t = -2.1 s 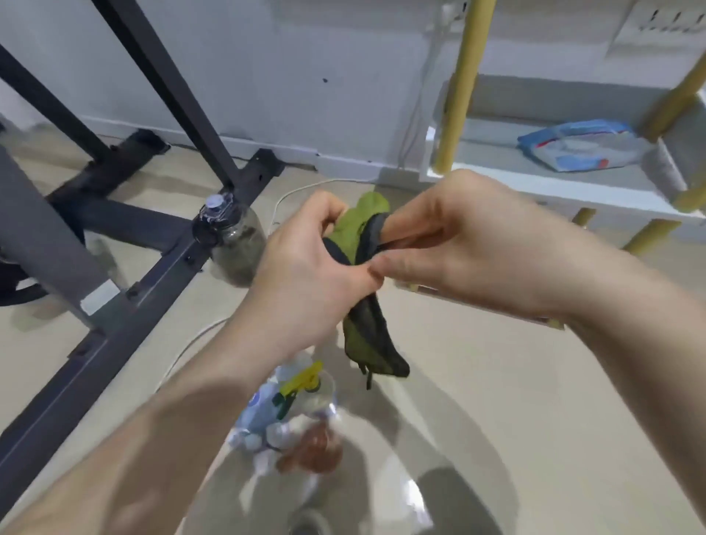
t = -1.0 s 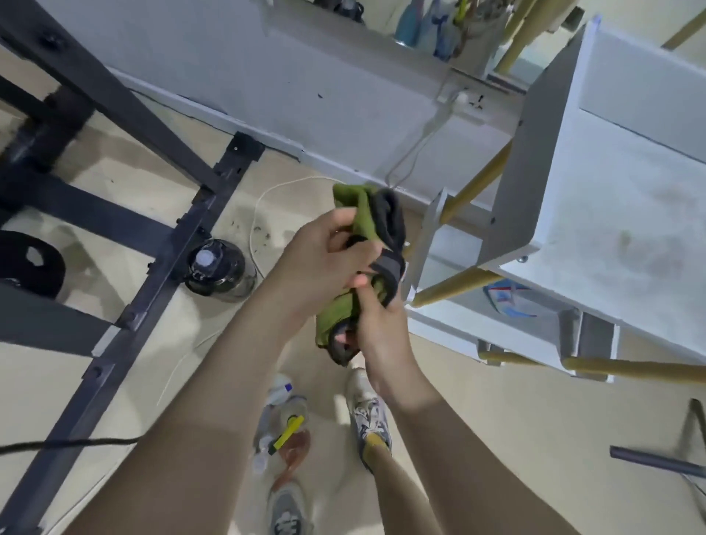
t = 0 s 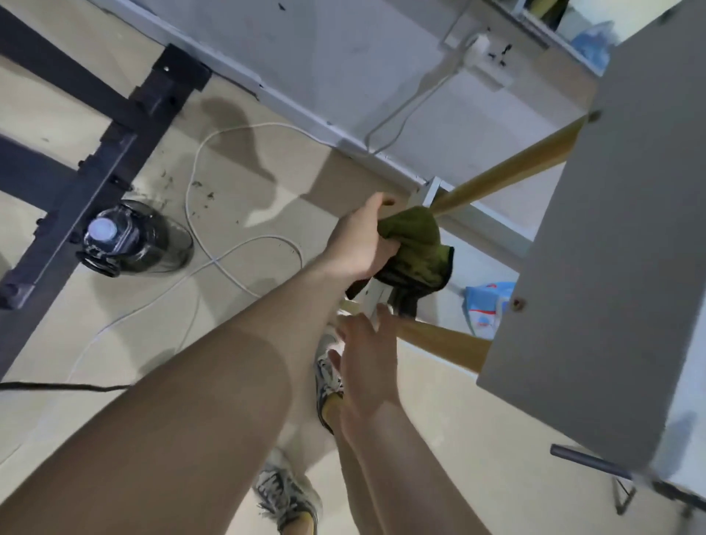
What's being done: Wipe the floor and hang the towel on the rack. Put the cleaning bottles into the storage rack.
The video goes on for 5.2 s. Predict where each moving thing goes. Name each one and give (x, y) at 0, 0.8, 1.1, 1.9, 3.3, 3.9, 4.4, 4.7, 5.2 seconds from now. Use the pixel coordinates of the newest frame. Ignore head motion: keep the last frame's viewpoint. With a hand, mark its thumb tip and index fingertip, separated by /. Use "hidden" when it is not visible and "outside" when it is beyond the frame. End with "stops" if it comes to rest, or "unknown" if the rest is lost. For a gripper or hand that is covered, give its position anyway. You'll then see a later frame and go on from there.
green and black towel: (410, 254) (399, 270) stops
orange spray bottle: (222, 461) (222, 461) (222, 461) (211, 464) outside outside stops
clear spray bottle with yellow-green trigger: (221, 427) (221, 427) (221, 427) (230, 466) outside outside stops
white spray bottle with dark blue nozzle: (212, 387) (212, 387) (212, 387) (212, 387) (212, 387) (212, 387) (212, 387) (212, 387) (206, 400)
small white mist bottle: hidden hidden (185, 462) (185, 462) (185, 462) (185, 462) (185, 462) (185, 462) (176, 483)
left hand: (394, 234)/(395, 203) outside outside (203, 476)/(212, 479) unknown
right hand: (346, 315)/(363, 296) (240, 462)/(220, 445) (227, 485)/(194, 447) (224, 480)/(226, 484) unknown

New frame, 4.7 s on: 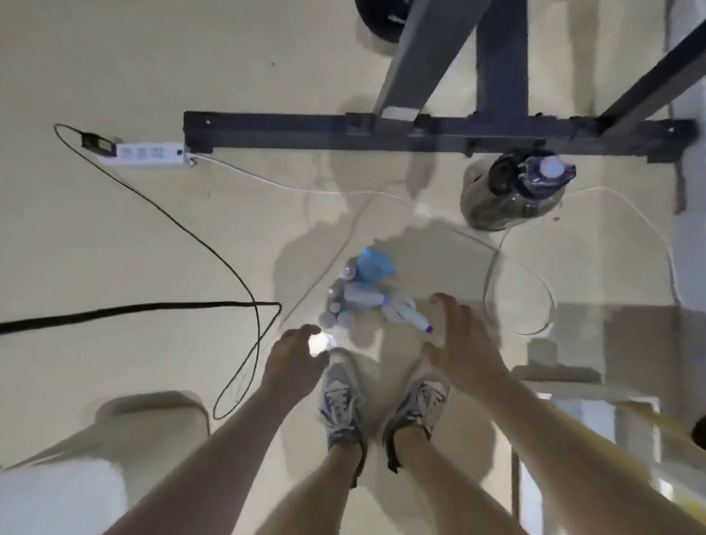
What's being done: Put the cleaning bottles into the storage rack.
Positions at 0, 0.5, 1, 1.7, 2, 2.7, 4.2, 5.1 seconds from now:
white spray bottle with dark blue nozzle: (403, 311) (394, 314) (426, 328) hidden hidden hidden hidden hidden
small white mist bottle: (344, 319) (348, 321) (366, 338) hidden hidden hidden hidden hidden
small white mist bottle: (329, 321) (326, 328) (323, 337) hidden hidden hidden hidden hidden
small bottle with purple label: (334, 307) (334, 307) (334, 307) (334, 307) (334, 307) (334, 307) (334, 307) (327, 333)
left hand: (328, 351)/(320, 327) (348, 325)/(346, 304) (365, 343)/(368, 317) unknown
right hand: (423, 347)/(430, 299) (389, 320)/(392, 309) (433, 342)/(433, 333) unknown

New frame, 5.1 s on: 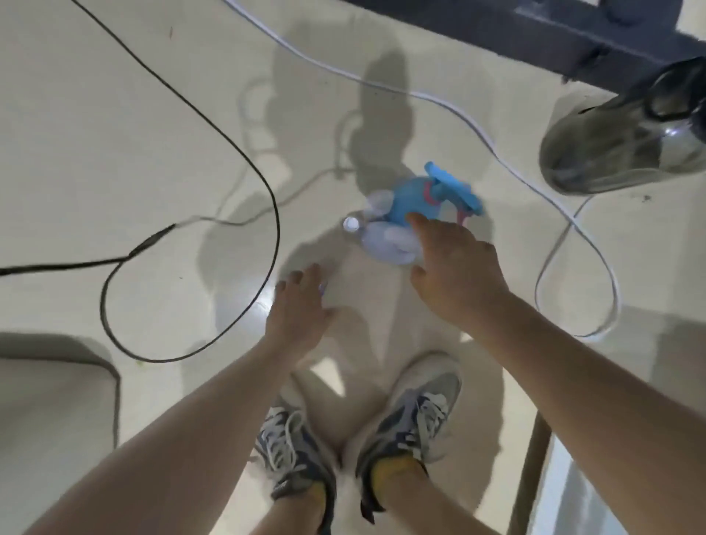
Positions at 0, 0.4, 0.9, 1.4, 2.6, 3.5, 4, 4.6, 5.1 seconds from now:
lavender spray bottle with white trigger: (389, 242) (388, 250) outside hidden hidden hidden hidden hidden hidden
blue spray bottle with pink collar: (428, 199) (428, 199) (428, 199) (428, 199) (428, 199) (428, 199) (428, 199) (428, 199) (485, 196)
small white mist bottle: (378, 203) (378, 203) (378, 203) (378, 203) (378, 203) (378, 203) (378, 203) (378, 203) (401, 186)
small bottle with purple label: (321, 288) (369, 299) hidden hidden hidden hidden hidden hidden hidden
left hand: (332, 310)/(318, 275) (361, 242)/(359, 211) unknown
right hand: (418, 261)/(412, 212) (389, 264)/(404, 246) unknown

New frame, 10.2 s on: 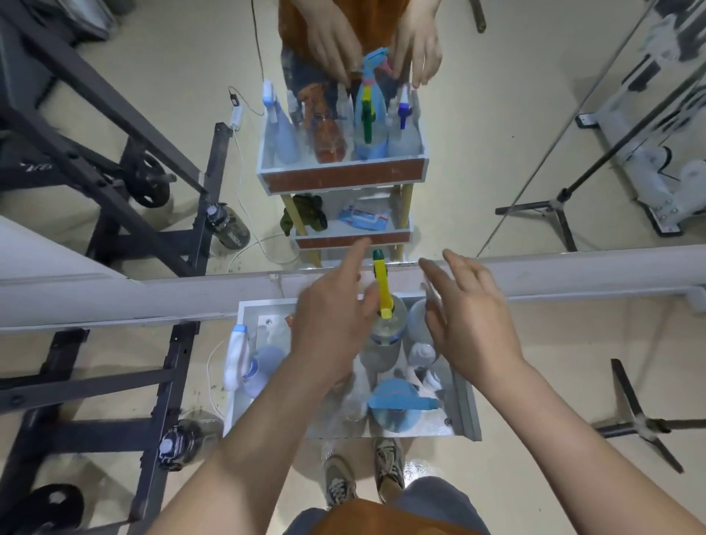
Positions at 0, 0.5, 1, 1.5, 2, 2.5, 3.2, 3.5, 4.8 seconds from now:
orange spray bottle: (342, 381) (323, 355) (339, 325) (347, 324) (338, 324) stops
clear spray bottle with yellow-green trigger: (384, 318) (376, 315) (378, 312) (373, 308) (383, 311) stops
lavender spray bottle with white trigger: (257, 370) (257, 370) (257, 370) (257, 370) (257, 370) (260, 359) (234, 323) (204, 326) (262, 325)
blue spray bottle with pink collar: (396, 404) (396, 404) (396, 404) (396, 404) (387, 406) (320, 358) (220, 371) (232, 373) (252, 368)
left hand: (377, 278)/(367, 236) (309, 330)/(305, 329) (333, 298)/(332, 299) (343, 303)/(335, 304) (200, 397)/(265, 348) (242, 346)/(237, 346) (225, 314)/(232, 287) (230, 399)/(223, 352) (229, 364)/(220, 318)
right hand: (434, 306)/(425, 262) (375, 303)/(363, 265) (376, 305)/(362, 263) (367, 313)/(355, 263) (405, 401)/(393, 386) (334, 357)/(308, 345) (196, 395)/(219, 385) (220, 367)/(205, 365) (250, 316)/(249, 307)

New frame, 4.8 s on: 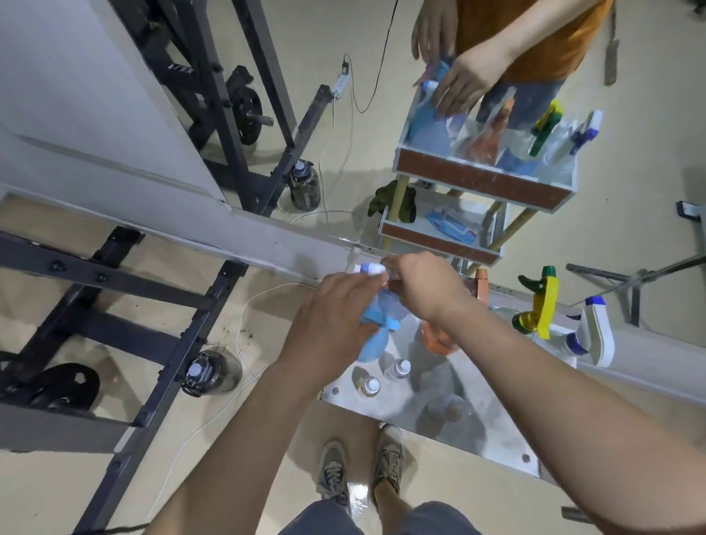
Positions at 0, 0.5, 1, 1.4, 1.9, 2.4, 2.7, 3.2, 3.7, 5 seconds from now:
small white mist bottle: (547, 389) (547, 389) (547, 389) (547, 389) (551, 387) (577, 407) stops
small white mist bottle: (562, 423) (562, 423) (562, 423) (562, 423) (573, 420) (601, 451) (597, 452) (593, 447) (601, 440) (601, 440)
small white mist bottle: (453, 408) (453, 408) (453, 408) (453, 408) (453, 408) (453, 408) (469, 416) (497, 430) (568, 460) hidden
left hand: (373, 323)/(380, 276) (358, 318)/(366, 318) (358, 310)/(372, 283) (453, 427)/(491, 418) (546, 389)/(552, 380) (582, 406)/(579, 407) (561, 397)/(579, 376) (498, 434)/(506, 421) (577, 470)/(564, 452) (427, 408)/(448, 397)
right hand: (392, 283)/(390, 274) (391, 275)/(390, 266) (445, 278)/(444, 244) (571, 476)/(588, 441) (564, 423)/(561, 413) (567, 440)/(559, 424) (564, 443)/(568, 420) (567, 449)/(568, 432) (609, 457)/(606, 417) (520, 443)/(507, 417)

